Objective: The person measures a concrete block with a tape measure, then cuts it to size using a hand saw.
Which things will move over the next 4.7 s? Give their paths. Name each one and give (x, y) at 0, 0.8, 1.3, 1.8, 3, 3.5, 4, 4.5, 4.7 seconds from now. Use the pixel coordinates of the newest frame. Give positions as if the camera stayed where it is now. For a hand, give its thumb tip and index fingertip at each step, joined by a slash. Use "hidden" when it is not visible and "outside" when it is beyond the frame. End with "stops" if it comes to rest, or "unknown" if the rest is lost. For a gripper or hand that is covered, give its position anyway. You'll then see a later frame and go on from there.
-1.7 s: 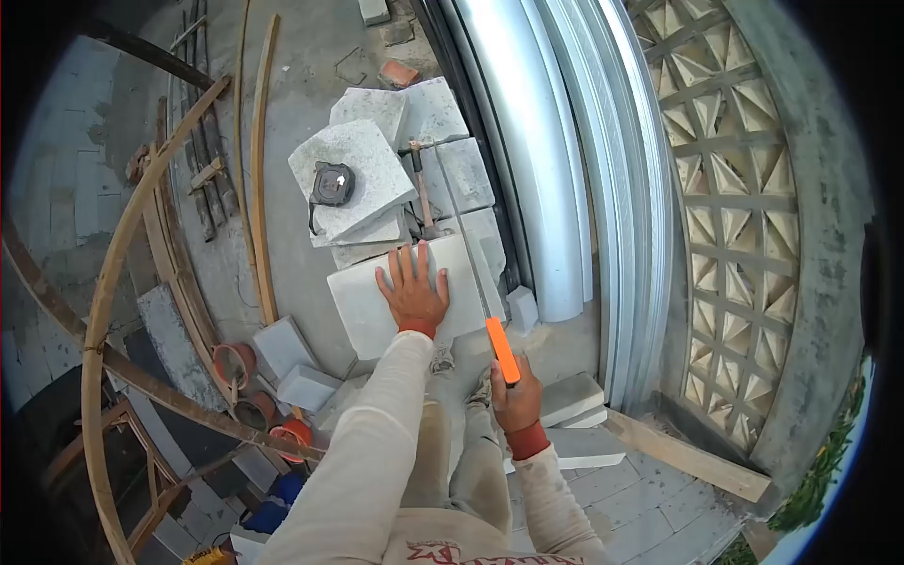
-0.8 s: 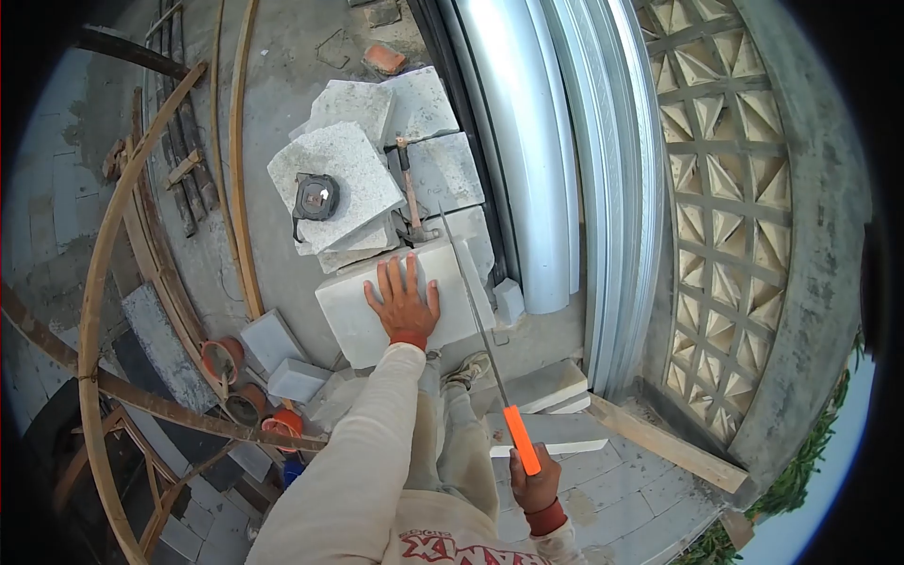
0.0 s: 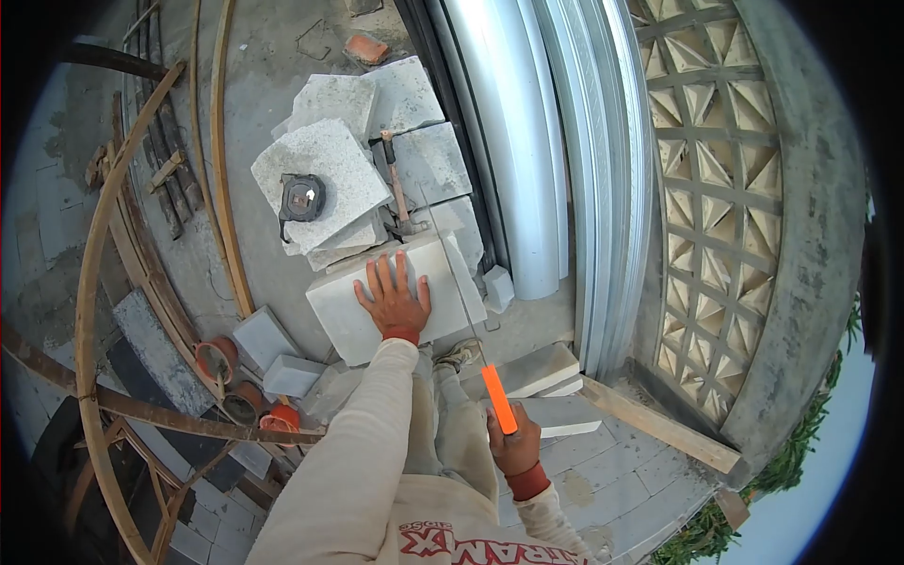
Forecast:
hand saw with orange handle: (472, 328) (456, 305) (452, 356) (511, 344) (475, 244) (358, 150) (319, 154) (320, 162) (320, 162)
black tape measure with green tape: (301, 198) (301, 198) (301, 198) (301, 198) (305, 194) (286, 254) (303, 334) (385, 366) (341, 365)
right hand: (487, 412)/(499, 414) (477, 380)/(491, 376) (508, 495)/(516, 485) (551, 452)/(550, 443) (499, 356)/(508, 359) (393, 270)/(402, 254) (363, 233)/(355, 218) (371, 365)/(377, 364) (421, 328)/(426, 322)

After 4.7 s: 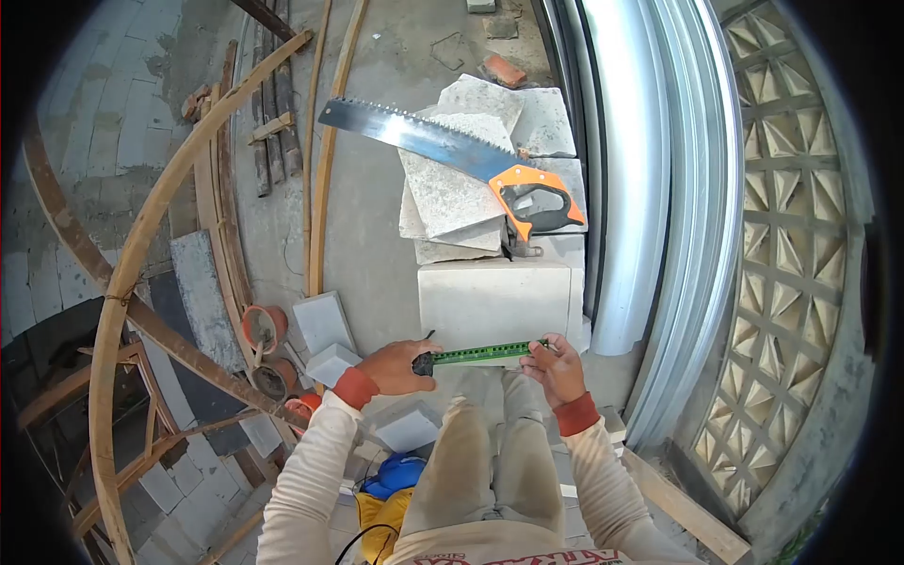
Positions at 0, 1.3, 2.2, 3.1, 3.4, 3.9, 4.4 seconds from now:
black tape measure with green tape: (425, 364) (387, 285) (387, 286) (385, 287) (386, 287) (387, 288) (389, 338)
left hand: (435, 382)/(437, 349) (413, 285)/(410, 284) (416, 285)/(411, 281) (414, 285)/(408, 281) (413, 284)/(407, 279) (413, 286)/(409, 281) (409, 336)/(406, 332)
right hand: (533, 343)/(536, 340) (562, 280)/(567, 280) (565, 283)/(571, 283) (564, 272)/(567, 273) (564, 273)/(568, 274) (563, 278)/(567, 277) (556, 324)/(561, 325)

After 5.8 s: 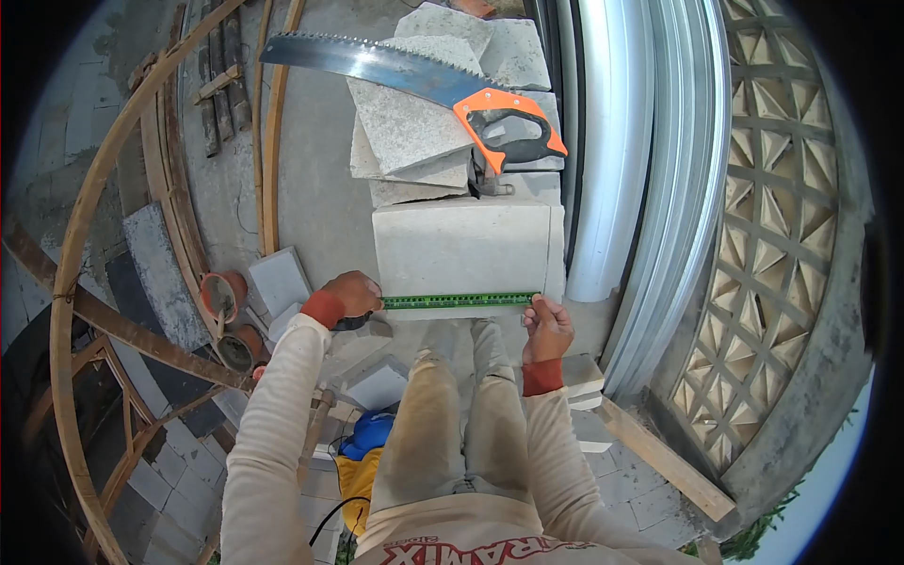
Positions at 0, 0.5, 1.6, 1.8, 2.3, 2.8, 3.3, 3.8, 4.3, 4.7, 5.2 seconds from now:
hand saw with orange handle: (428, 81) (428, 81) (486, 69) (620, 99) (611, 275) (570, 266) (554, 268) (554, 277) (551, 273) (545, 297) (546, 303)
black tape measure with green tape: (355, 314) (353, 312) (408, 164) (403, 126) (391, 124) stops
left hand: (380, 308)/(373, 302) (378, 311)/(371, 303) (425, 178)/(412, 126) (423, 142)/(411, 87) (501, 243)/(496, 207) (527, 214)/(512, 203) (537, 201)/(511, 195) (536, 202)/(510, 193) (539, 203)/(511, 194) stops
right hand: (538, 297)/(542, 298) (535, 309)/(539, 309) (552, 137)/(558, 119) (637, 203)/(650, 193) (598, 383)/(601, 377) (569, 377)/(573, 382) (549, 375)/(555, 376) (554, 382)/(560, 377) (553, 378)/(557, 381) (543, 390)/(547, 389) (543, 396)/(546, 398)

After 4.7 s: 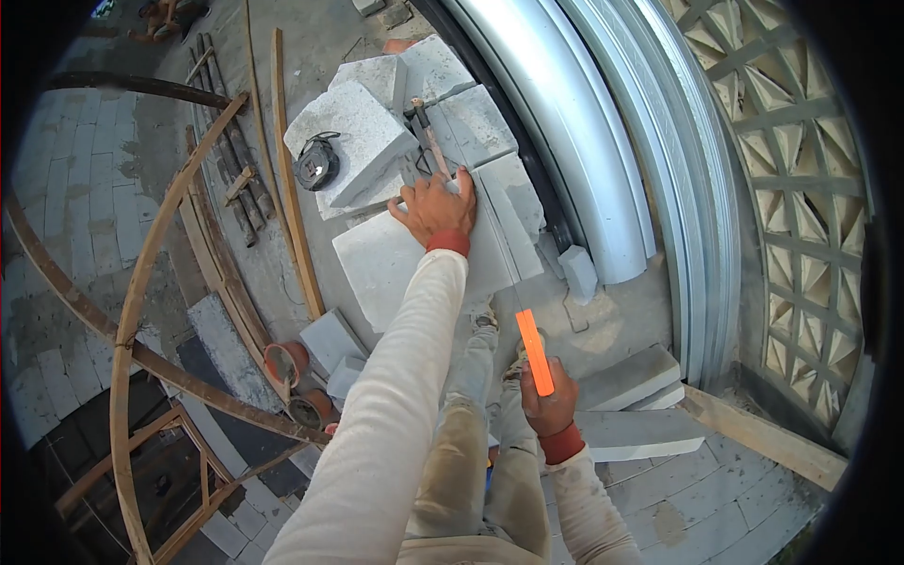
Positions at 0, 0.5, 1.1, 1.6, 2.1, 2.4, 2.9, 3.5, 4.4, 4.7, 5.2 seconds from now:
hand saw with orange handle: (504, 266) (508, 272) (533, 341) (531, 333) (524, 307) (521, 306) (586, 403) (547, 429) (500, 380) (497, 262) (495, 237)
left hand: (461, 171)/(442, 180) (461, 171)/(441, 178) (458, 171)/(441, 179) (458, 172)/(443, 178) (463, 173)/(448, 179) (456, 169)/(443, 177) (458, 176)/(449, 179) (372, 253)/(335, 246) (375, 255)/(346, 234) (424, 246)/(412, 210) (426, 227)/(410, 193)
right hand: (524, 369)/(532, 368) (531, 378)/(537, 380) (548, 430)/(553, 434) (543, 420)/(548, 420) (539, 407)/(543, 407) (535, 407)/(539, 403) (564, 504)/(567, 507) (494, 528)/(494, 530) (467, 504)/(480, 500) (480, 410)/(497, 411) (498, 369)/(509, 371)

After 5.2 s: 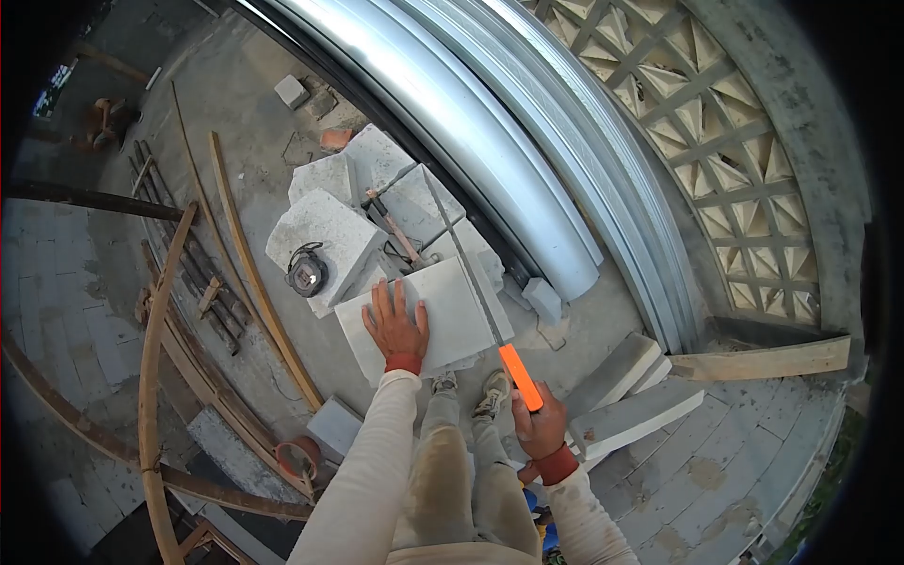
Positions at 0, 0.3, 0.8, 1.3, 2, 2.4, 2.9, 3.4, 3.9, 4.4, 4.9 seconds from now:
hand saw with orange handle: (482, 299) (481, 303) (519, 403) (513, 390) (476, 304) (508, 379) (508, 389) (461, 272) (506, 368) (510, 377) (514, 376)
right hand: (515, 391)/(522, 391) (513, 390)/(519, 390) (543, 495)/(547, 488) (533, 494)/(533, 480) (495, 388)/(504, 396) (523, 472)/(534, 472) (529, 482)/(538, 475) (490, 361)/(506, 342) (538, 471)/(548, 444) (543, 479)/(555, 454) (545, 473)/(555, 450)

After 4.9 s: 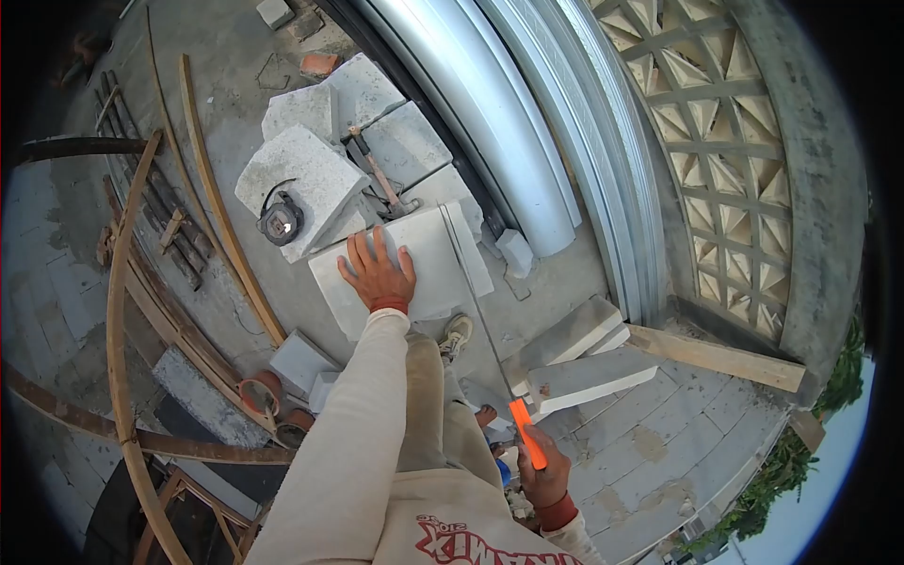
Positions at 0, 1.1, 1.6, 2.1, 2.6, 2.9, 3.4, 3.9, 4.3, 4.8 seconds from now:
hand saw with orange handle: (494, 350) (502, 368) (480, 326) (499, 369) (505, 366) (481, 286) (480, 279) (482, 290) (486, 306) (485, 314)
right hand: (517, 447)/(528, 427) (520, 447)/(525, 431) (492, 409)/(498, 391) (512, 453)/(526, 426) (521, 448)/(533, 421) (501, 368)/(509, 344) (494, 362)/(505, 335) (495, 375)/(505, 350) (503, 386)/(511, 362) (502, 391)/(507, 370)

